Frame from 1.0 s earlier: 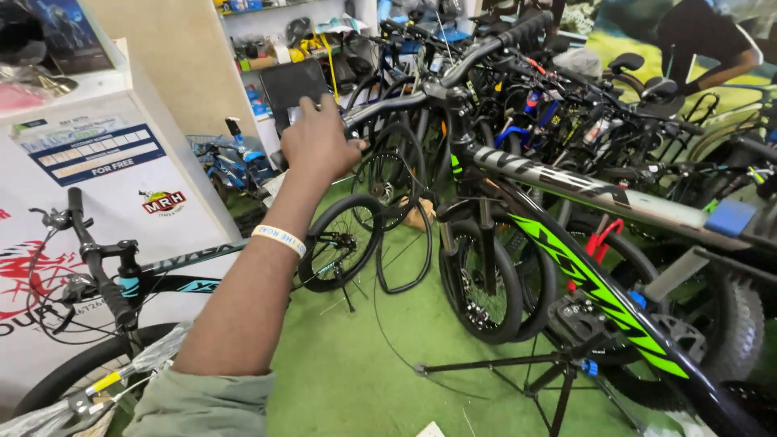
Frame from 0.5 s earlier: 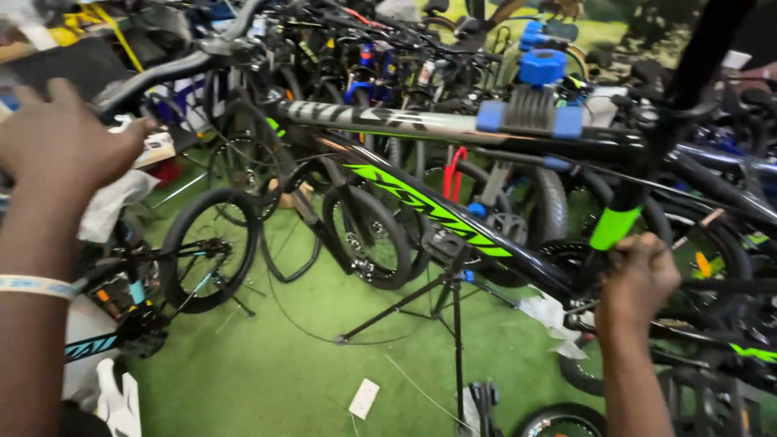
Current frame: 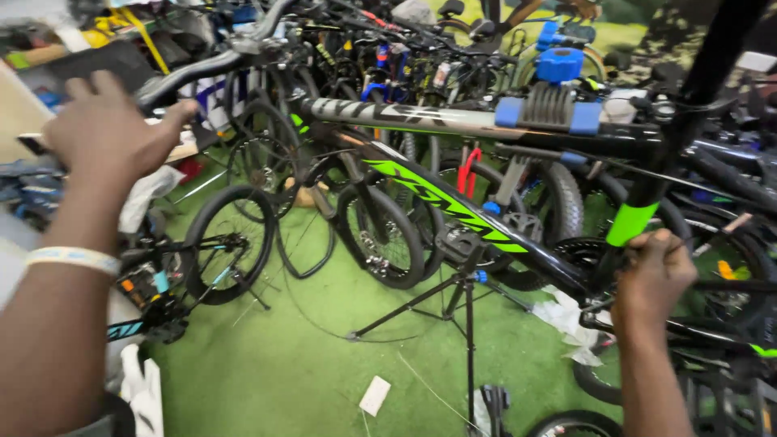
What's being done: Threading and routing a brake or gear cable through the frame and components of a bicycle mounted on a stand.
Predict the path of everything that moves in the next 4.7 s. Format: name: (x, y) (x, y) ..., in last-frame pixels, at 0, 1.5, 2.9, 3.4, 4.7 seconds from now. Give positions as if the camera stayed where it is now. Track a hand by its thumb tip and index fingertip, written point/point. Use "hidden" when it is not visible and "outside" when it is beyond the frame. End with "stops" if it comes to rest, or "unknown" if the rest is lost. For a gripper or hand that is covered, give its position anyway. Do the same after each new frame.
left hand: (198, 102)/(97, 80) (171, 139)/(102, 84) (176, 128)/(104, 88) (206, 94)/(112, 94) (197, 139)/(104, 60)
right hand: (662, 233)/(641, 246) (642, 250)/(638, 243) (633, 259)/(630, 255) (643, 247)/(633, 254) (629, 256)/(643, 264)

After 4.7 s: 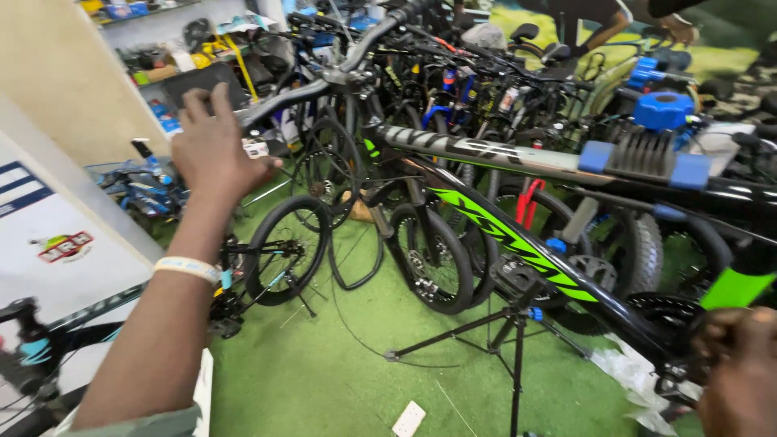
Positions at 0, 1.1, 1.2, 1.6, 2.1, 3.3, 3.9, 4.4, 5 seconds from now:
thin silver gear cable: hidden (615, 364) (610, 365) (641, 385) (611, 363) (617, 372) (627, 381) stops
left hand: (284, 159)/(222, 90) (599, 381)/(608, 377) (599, 379)/(607, 375) (624, 407)/(627, 407) (541, 390)/(538, 359) (551, 400)/(553, 379) outside outside (405, 402)/(468, 409)
right hand: (726, 319)/(745, 331) outside outside outside outside outside outside outside outside

